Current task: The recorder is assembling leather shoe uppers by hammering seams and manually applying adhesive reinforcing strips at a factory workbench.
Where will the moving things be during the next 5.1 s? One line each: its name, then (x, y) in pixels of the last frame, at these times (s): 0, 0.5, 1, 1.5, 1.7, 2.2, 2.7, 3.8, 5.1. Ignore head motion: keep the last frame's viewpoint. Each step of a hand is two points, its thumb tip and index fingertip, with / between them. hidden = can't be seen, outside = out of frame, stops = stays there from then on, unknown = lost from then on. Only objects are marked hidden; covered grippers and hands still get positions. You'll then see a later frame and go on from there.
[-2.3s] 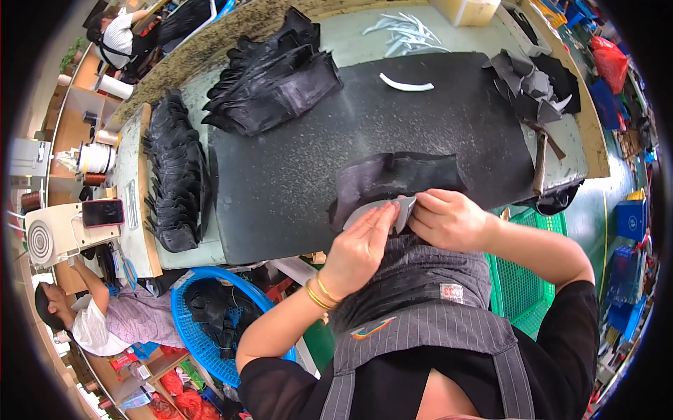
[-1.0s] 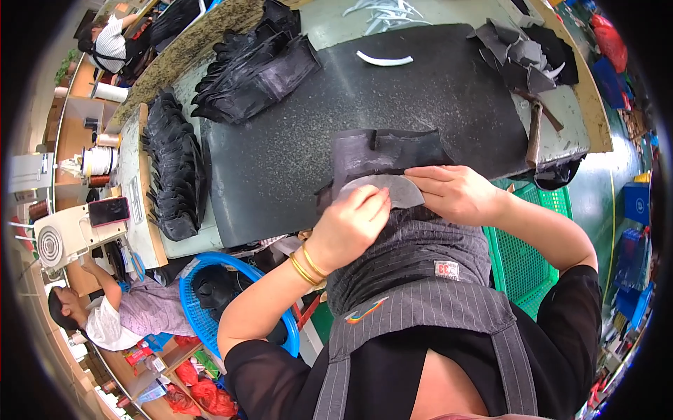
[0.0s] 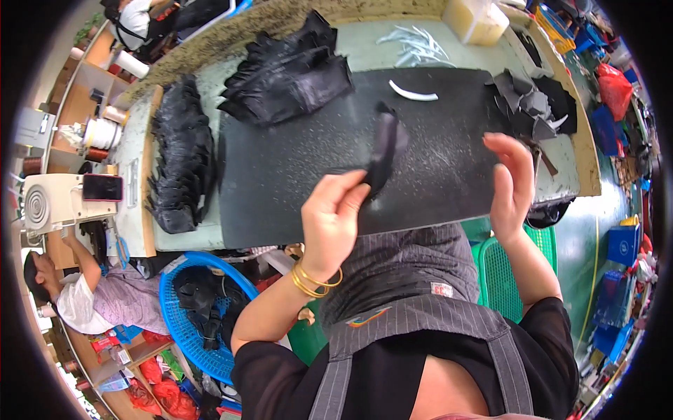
black leather shoe upper: (383, 152) (374, 170) (382, 180) (397, 183) (408, 183) (408, 183) (408, 183) (408, 183) (398, 188)
grey oval reinforcement piece: hidden hidden (396, 205) (401, 220) stops
curved white strip: (412, 96) (412, 96) (424, 81) (400, 189) (397, 188) (413, 153) (424, 131) (460, 202) (396, 201)
curved white strip: (412, 96) (412, 96) (423, 81) (401, 189) (401, 188) (409, 155) (386, 132) (424, 94) (424, 94)
left hand: (362, 196)/(365, 180) (349, 179)/(343, 165) (375, 225)/(378, 201) (387, 238)/(385, 218) (380, 219)/(376, 195) (401, 167)/(399, 159) (383, 136)/(383, 129) (390, 245)/(388, 221) (401, 259)/(388, 229)
right hand: (458, 177)/(465, 144) (379, 171)/(372, 151) (430, 104)/(431, 104) (392, 197)/(385, 186) (392, 198)/(387, 184) (404, 174)/(392, 172) (431, 126)/(422, 126) (431, 206)/(425, 190) (414, 205)/(415, 199)

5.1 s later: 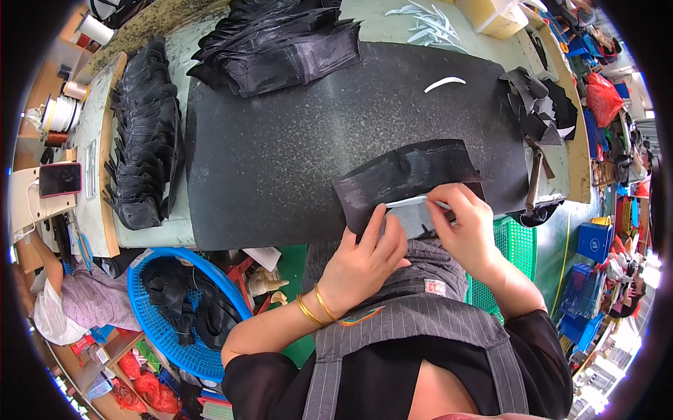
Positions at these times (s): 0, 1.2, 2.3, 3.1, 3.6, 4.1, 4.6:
black leather shoe upper: (408, 184) (403, 180) (426, 192) (408, 207) stops
grey oval reinforcement piece: (411, 217) (432, 209) hidden hidden hidden hidden hidden
left hand: (404, 261)/(393, 229) (427, 236)/(417, 194) (408, 188)/(420, 167) (380, 214)/(389, 193) (383, 214)/(392, 192) (390, 224)/(403, 213) (414, 241)/(404, 226)
right hand: (427, 206)/(429, 200) (435, 188)/(439, 185) (413, 213)/(409, 200) (424, 221)/(418, 190) (431, 223)/(417, 193) (432, 225)/(419, 212) (435, 239)/(421, 219)

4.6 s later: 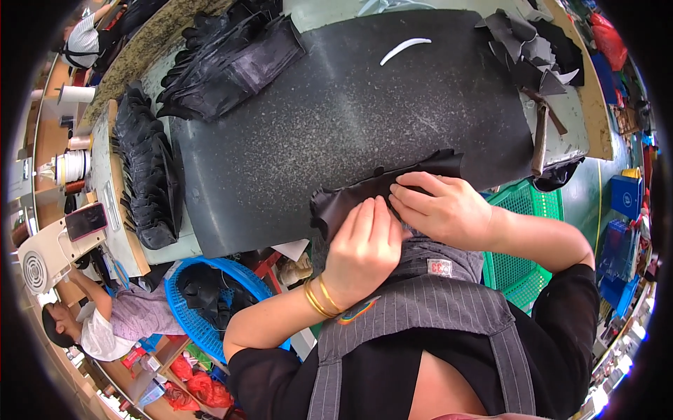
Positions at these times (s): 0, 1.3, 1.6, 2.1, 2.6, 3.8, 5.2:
black leather shoe upper: (383, 189) (396, 187) (395, 186) (389, 186) (382, 184) (386, 187) (364, 181)
left hand: (397, 228)/(383, 214) (418, 206)/(418, 190) (417, 205)/(417, 184) (415, 206)/(421, 170) (406, 206)/(423, 156) (386, 214)/(387, 197) (323, 195)/(331, 185)
right hand: (421, 223)/(400, 204) (428, 165)/(432, 156) (426, 160)/(428, 152) (435, 164)/(444, 158) (445, 152)/(451, 131) (407, 209)/(399, 193) (362, 186)/(377, 186)

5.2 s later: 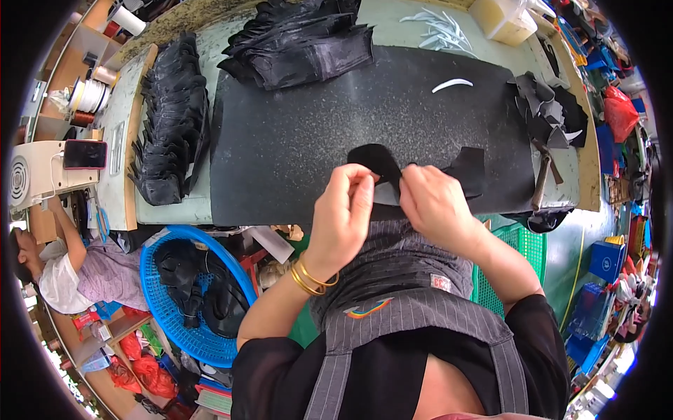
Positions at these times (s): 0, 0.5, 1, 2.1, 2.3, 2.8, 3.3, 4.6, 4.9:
black leather shoe upper: (405, 181) (415, 190) (418, 191) (410, 187) (411, 187) (412, 185) (410, 184) (421, 186) (417, 189)
left hand: (368, 183)/(374, 178) (358, 184)/(356, 194) (367, 160)/(360, 173) (362, 180)/(356, 168) (360, 178)/(354, 160) (389, 221)/(401, 181) (388, 209)/(385, 192) (410, 221)/(416, 201) (401, 219)/(411, 205)
right hand: (400, 186)/(413, 188) (389, 219)/(391, 204) (384, 214)/(386, 203) (383, 217)/(380, 186) (378, 217)/(370, 179) (403, 215)/(402, 198) (410, 214)/(404, 201) (431, 220)/(426, 205) (433, 219)/(428, 205)

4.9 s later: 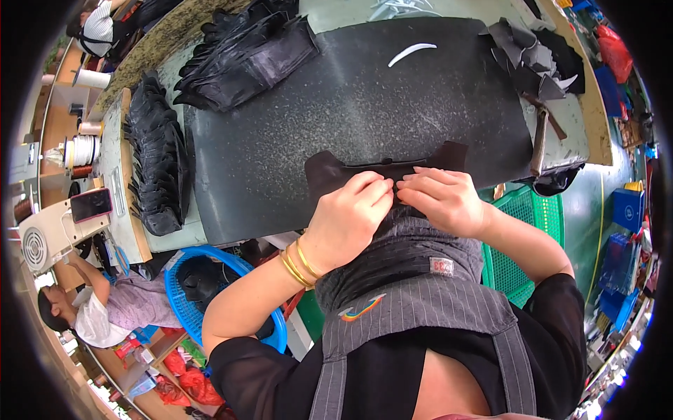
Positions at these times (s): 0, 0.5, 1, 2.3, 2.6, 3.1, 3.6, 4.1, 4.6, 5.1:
black leather shoe upper: (389, 176) (386, 181) (389, 181) (156, 207) (165, 190) stops
black leather shoe upper: (263, 69) (263, 69) (263, 69) (263, 69) (252, 68) (273, 98) (348, 142) stops
grey oval reinforcement piece: hidden hidden hidden hidden hidden hidden (532, 41) (513, 42) (518, 65) (421, 215)
left hand: (380, 210)/(386, 194) (381, 212)/(385, 195) (383, 212)/(393, 195) (174, 186)/(163, 179) (261, 98)/(265, 66) (268, 131)/(273, 102) (358, 173)/(360, 146) (481, 116)/(488, 90) (517, 132)/(487, 77) (399, 232)/(400, 216)
right hand: (415, 204)/(405, 191) (416, 212)/(405, 202) (421, 224)/(411, 216) (418, 137)/(418, 133) (360, 79)/(352, 66) (254, 55)/(273, 62) (409, 36)/(353, 60) (503, 48)/(516, 32) (504, 105)/(510, 66) (427, 208)/(428, 200)

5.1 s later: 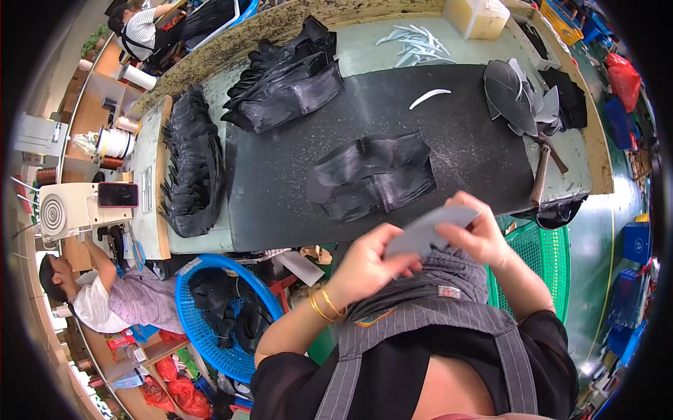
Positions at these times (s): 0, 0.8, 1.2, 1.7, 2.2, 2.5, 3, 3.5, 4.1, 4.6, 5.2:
curved white strip: (429, 94) (429, 94) (429, 94) (429, 94) (429, 94) (429, 94) (429, 94) (429, 94) (433, 94) (395, 211) (394, 206)
black leather shoe upper: (372, 175) (372, 175) (369, 165) (382, 178) (387, 183) (395, 183) (393, 179) (377, 166) (383, 186) (389, 192) (389, 190)
grey oval reinforcement piece: (429, 231) (378, 196) (389, 188) (387, 174) (384, 206) (390, 210) (387, 203) (390, 206) (394, 209) (384, 224) (379, 220)
left hand: (411, 251)/(413, 239) (355, 209)/(355, 198) (371, 220)/(380, 188) (365, 207)/(374, 181) (384, 237)/(391, 208) (380, 236)/(390, 215) (388, 220)/(393, 209) (347, 193)/(348, 178) (390, 234)/(397, 212) (380, 250)/(381, 227) (388, 249)/(385, 230)
right hand: (436, 231)/(438, 224) (396, 190)/(402, 181) (395, 184)/(403, 174) (398, 207)/(390, 189) (424, 230)/(422, 221) (439, 229)/(434, 219) (437, 224)/(429, 198) (382, 192)/(376, 166) (448, 102)/(444, 92) (394, 215)/(392, 208) (395, 209)/(395, 199)

